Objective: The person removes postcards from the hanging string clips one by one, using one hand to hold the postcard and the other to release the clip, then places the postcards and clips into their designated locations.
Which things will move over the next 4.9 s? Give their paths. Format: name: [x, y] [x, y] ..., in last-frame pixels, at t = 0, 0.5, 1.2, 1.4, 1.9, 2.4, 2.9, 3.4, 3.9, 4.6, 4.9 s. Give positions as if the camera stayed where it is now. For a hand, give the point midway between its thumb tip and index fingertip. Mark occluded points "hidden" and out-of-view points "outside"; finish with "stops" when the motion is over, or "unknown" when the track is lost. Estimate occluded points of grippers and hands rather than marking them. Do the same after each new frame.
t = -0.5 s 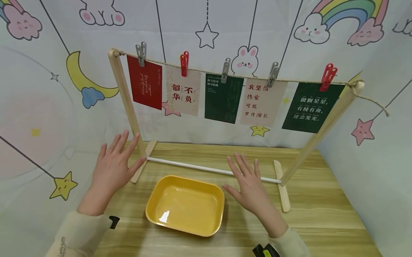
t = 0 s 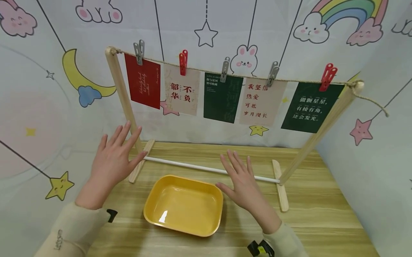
left hand: [141, 140] [142, 135] [138, 127] unknown
right hand: [215, 169] [208, 166] [200, 163] [197, 161] [187, 154] [178, 147] [173, 141] [169, 133] [165, 127] [158, 121] [157, 119]

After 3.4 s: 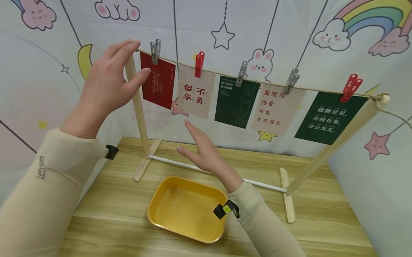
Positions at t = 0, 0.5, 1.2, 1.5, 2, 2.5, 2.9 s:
left hand: [142, 59] [147, 40] [153, 33] [158, 32] [158, 35] [158, 40] [157, 43]
right hand: [179, 134] [176, 128] [168, 121] [168, 119] [166, 117] [164, 111] [160, 111]

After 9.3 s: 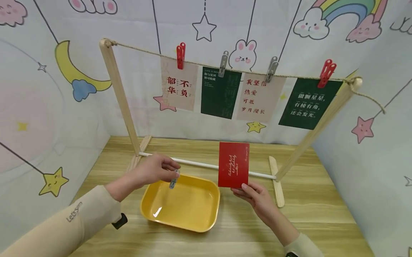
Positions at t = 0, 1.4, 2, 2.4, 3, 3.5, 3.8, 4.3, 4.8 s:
red postcard with white script: [234, 165] [240, 194] [242, 202] [243, 203] [240, 207] stops
gray clip: [174, 181] [166, 198] hidden hidden [165, 197] stops
left hand: [178, 171] [168, 189] [167, 187] [165, 187] [165, 188] [170, 176] [173, 163] [174, 142] [177, 115]
right hand: [234, 182] [242, 207] [244, 215] [250, 219] [257, 220] [253, 206] [248, 197] [242, 182] [229, 172]

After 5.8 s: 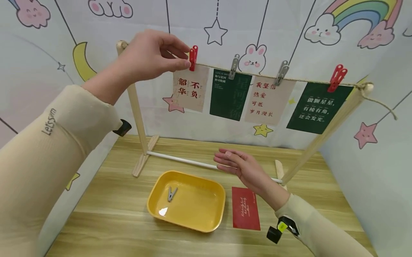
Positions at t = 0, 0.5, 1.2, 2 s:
left hand: [187, 62] [187, 47] [191, 47] [194, 56]
right hand: [218, 151] [208, 137] [198, 123] [189, 111]

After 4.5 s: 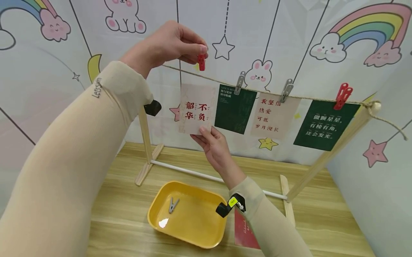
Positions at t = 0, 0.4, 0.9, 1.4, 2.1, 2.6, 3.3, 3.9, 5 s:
pale postcard with four large red characters: [197, 109] [200, 114] [194, 120] [202, 133] [214, 150] [220, 159] [231, 169] [241, 179] [251, 206]
red clip: [202, 61] [201, 56] [200, 63] [198, 77] [197, 100] [194, 122] [192, 149] [193, 168] [184, 205]
left hand: [203, 53] [204, 48] [203, 57] [201, 72] [200, 97] [198, 123] [194, 148] [195, 166] [186, 202]
right hand: [196, 124] [199, 128] [196, 134] [203, 146] [214, 161] [218, 170] [230, 181] [240, 191] [252, 215]

